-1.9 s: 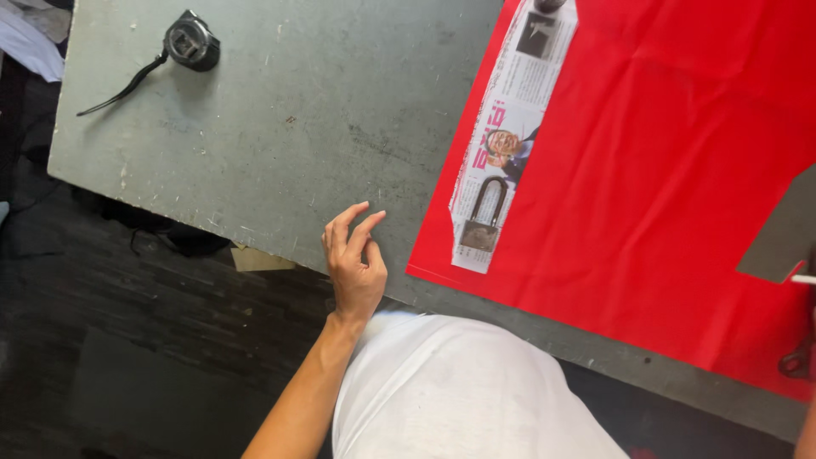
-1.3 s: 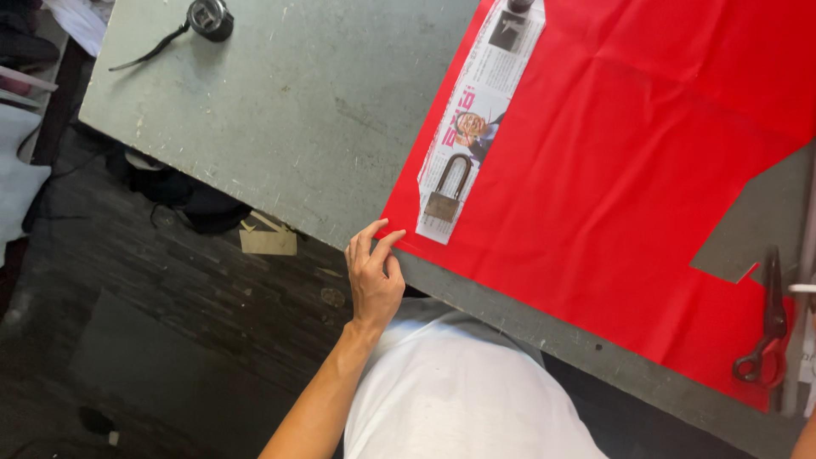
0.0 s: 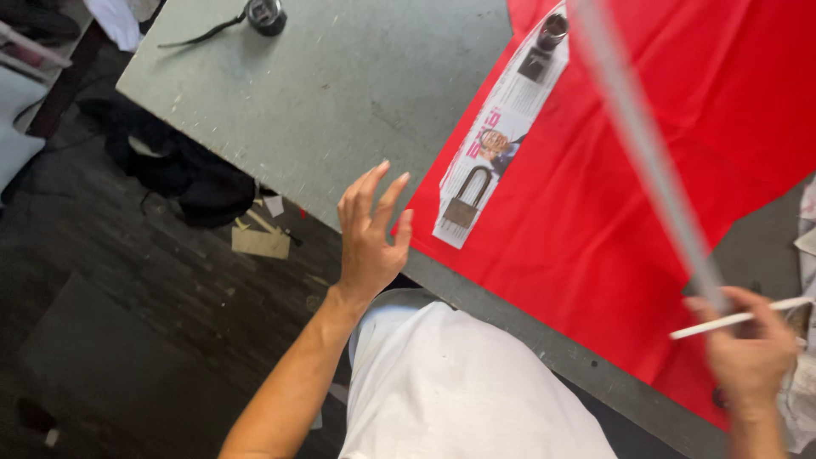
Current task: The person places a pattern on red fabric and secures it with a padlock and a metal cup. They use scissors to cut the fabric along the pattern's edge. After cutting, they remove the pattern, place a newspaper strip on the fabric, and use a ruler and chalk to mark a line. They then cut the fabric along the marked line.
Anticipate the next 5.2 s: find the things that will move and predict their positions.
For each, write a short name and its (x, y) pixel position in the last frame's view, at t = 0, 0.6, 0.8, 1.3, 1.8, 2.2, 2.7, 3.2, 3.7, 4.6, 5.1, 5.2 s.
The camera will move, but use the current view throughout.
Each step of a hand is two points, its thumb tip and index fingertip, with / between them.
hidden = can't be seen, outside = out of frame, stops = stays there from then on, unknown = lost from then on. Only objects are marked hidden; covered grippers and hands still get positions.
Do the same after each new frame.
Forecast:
long metal ruler: (634, 121) (453, 241) (454, 242) (457, 241) (457, 240) (456, 245) (446, 243) (445, 241) (444, 241) (693, 96) (678, 96) (676, 93)
white chalk pencil: (742, 317) (584, 330) (584, 332) (589, 328) (591, 329) (590, 328) (488, 297) (446, 276) (546, 307) (686, 301) (677, 276) (671, 279)
left hand: (407, 216)/(406, 181) (422, 239)/(442, 221) (423, 236)/(442, 221) (425, 236)/(444, 221) (426, 234)/(445, 221) (435, 237)/(441, 226) (434, 233)/(434, 220) (434, 233)/(432, 219) (433, 230)/(431, 218) outside (646, 27)/outside (650, 23)/outside
right hand: (695, 308)/(714, 303) (556, 325)/(562, 307) (557, 324)/(563, 309) (561, 318)/(567, 305) (562, 318)/(570, 304) (571, 303)/(550, 285) (477, 293)/(468, 275) (437, 271)/(425, 247) (523, 302)/(524, 278) (638, 280)/(679, 272) (641, 259)/(664, 248) (643, 260)/(661, 251)

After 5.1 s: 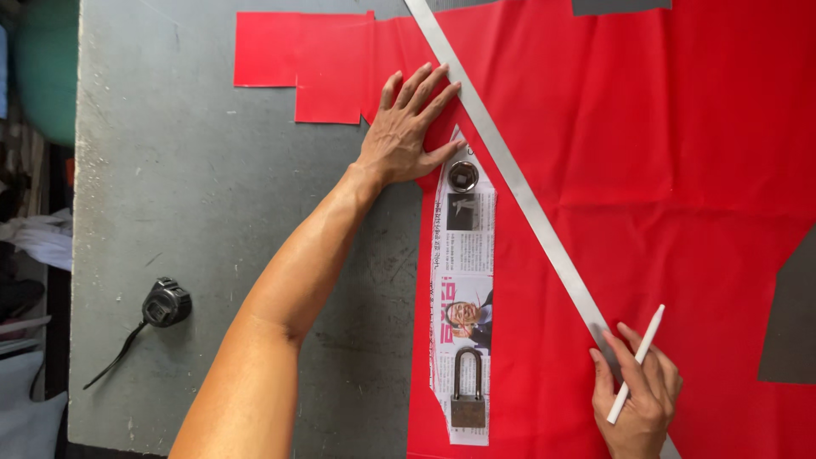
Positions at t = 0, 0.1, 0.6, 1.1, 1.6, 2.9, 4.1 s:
long metal ruler: (525, 198) (523, 195) (528, 206) (529, 206) (530, 207) (511, 189) (510, 315)
white chalk pencil: (636, 363) (633, 367) (633, 372) (632, 368) (628, 366) (495, 178) outside
left hand: (461, 151)/(457, 83) (462, 148)/(457, 83) (458, 137)/(461, 84) (455, 136)/(460, 85) (455, 134)/(460, 84) (438, 139)/(454, 85) (476, 289)/(484, 260)
right hand: (595, 355)/(608, 338) (597, 354)/(607, 339) (602, 357)/(608, 346) (602, 354)/(606, 343) (600, 353)/(603, 340) (487, 181)/(485, 161) outside

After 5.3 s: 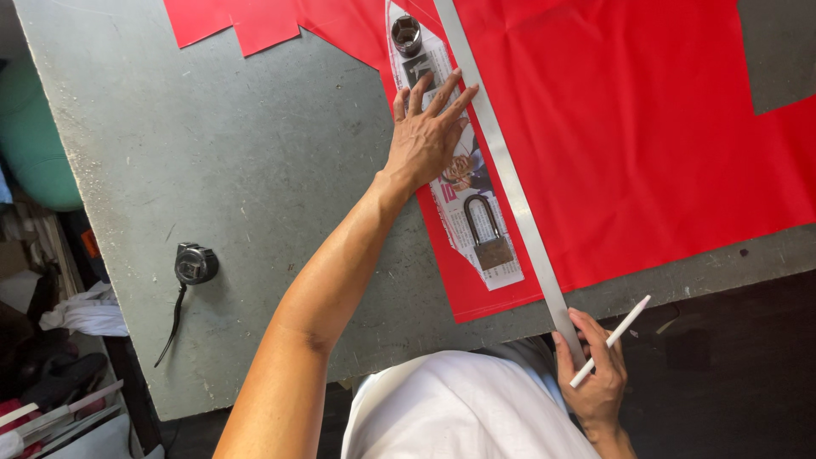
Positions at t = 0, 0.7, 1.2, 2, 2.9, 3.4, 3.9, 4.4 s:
white chalk pencil: (609, 340) (604, 345) (602, 345) (603, 345) (602, 347) (602, 344) (640, 349) (586, 284)
left hand: (461, 127)/(475, 89) (461, 127)/(479, 92) (460, 127)/(479, 92) (459, 128)/(479, 91) (460, 129)/(480, 91) (460, 128)/(480, 89) (449, 126)/(484, 91) (441, 108)/(481, 88)
right hand: (554, 338)/(573, 315) (552, 339)/(569, 320) (552, 340)/(568, 320) (551, 340)/(567, 320) (550, 340)/(566, 321) (550, 339)/(566, 321) (605, 339)/(613, 311) (572, 286)/(567, 256)

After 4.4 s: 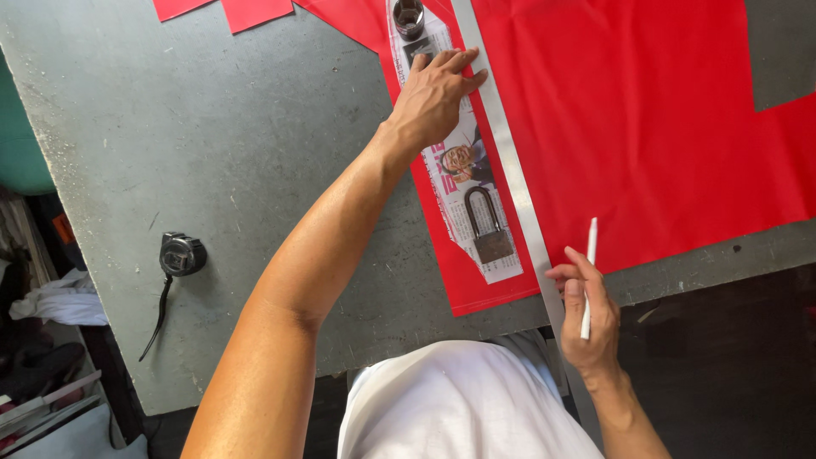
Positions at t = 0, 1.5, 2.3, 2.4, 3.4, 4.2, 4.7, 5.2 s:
long metal ruler: (509, 156) (513, 155) (633, 85) (629, 87) (506, 159) (504, 144) stops
white chalk pencil: (589, 278) (583, 373) (717, 227) (707, 228) (569, 309) stops
left hand: (442, 94)/(483, 73) (439, 87)/(500, 34) (422, 213)/(416, 179) (429, 217)/(421, 183) (469, 126)/(483, 91) (471, 125)/(488, 88) stops
right hand: (576, 279)/(570, 249) (578, 358)/(578, 331) (665, 245)/(693, 225) (656, 246)/(684, 223) (544, 315)/(554, 292) (542, 314)/(550, 294) stops

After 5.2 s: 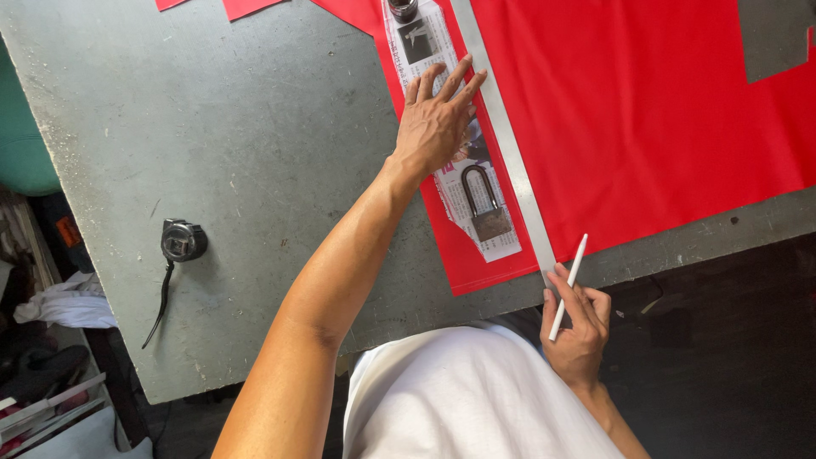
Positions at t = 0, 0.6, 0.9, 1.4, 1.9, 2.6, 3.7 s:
long metal ruler: (502, 128) (500, 121) (499, 116) (491, 112) (488, 110) (483, 107) (519, 105)
white chalk pencil: (569, 287) (556, 273) (547, 255) (493, 136) (554, 260) (494, 169) (628, 319)
left hand: (466, 113)/(485, 73) (486, 98)/(477, 79) (481, 77)/(488, 61) (484, 72)/(489, 51) unknown
right hand: (544, 295)/(550, 274) (550, 274)/(547, 251) (541, 264)/(540, 241) (488, 143)/(487, 125) (551, 281)/(553, 259) (501, 187)/(498, 168) (586, 336)/(602, 326)

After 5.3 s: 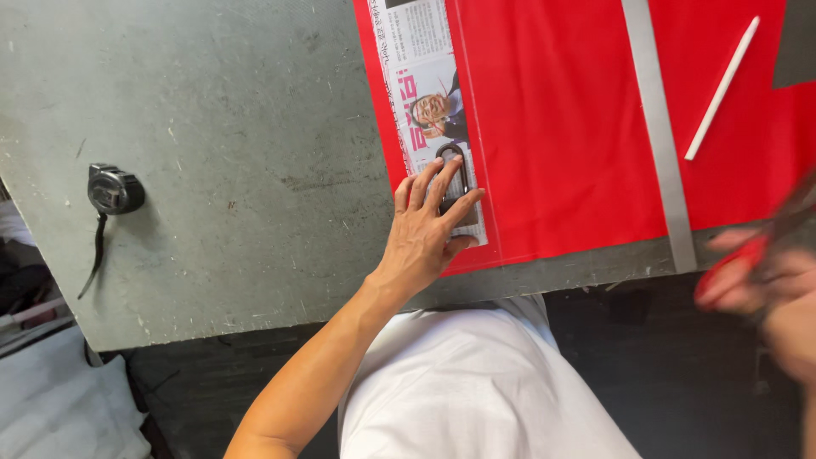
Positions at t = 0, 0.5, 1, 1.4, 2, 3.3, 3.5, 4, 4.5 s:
black scissors with red handle: (771, 240) (546, 354) (526, 336) (522, 330) (518, 318) (504, 267) (499, 250) (491, 215) (486, 180)
left hand: (471, 245)/(480, 192) (457, 251)/(478, 191) (456, 257)/(471, 184) (454, 259)/(471, 182) (455, 258)/(471, 183) (455, 260)/(469, 187) (453, 259)/(468, 187) (452, 255)/(466, 180) (453, 253)/(464, 178)
right hand: (718, 313)/(723, 277) (551, 402)/(541, 377) (517, 387)/(517, 362) (509, 382)/(513, 355) (502, 375)/(509, 352) (482, 319)/(495, 302) (477, 297)/(486, 278) (468, 266)/(483, 261) (464, 231)/(477, 223)

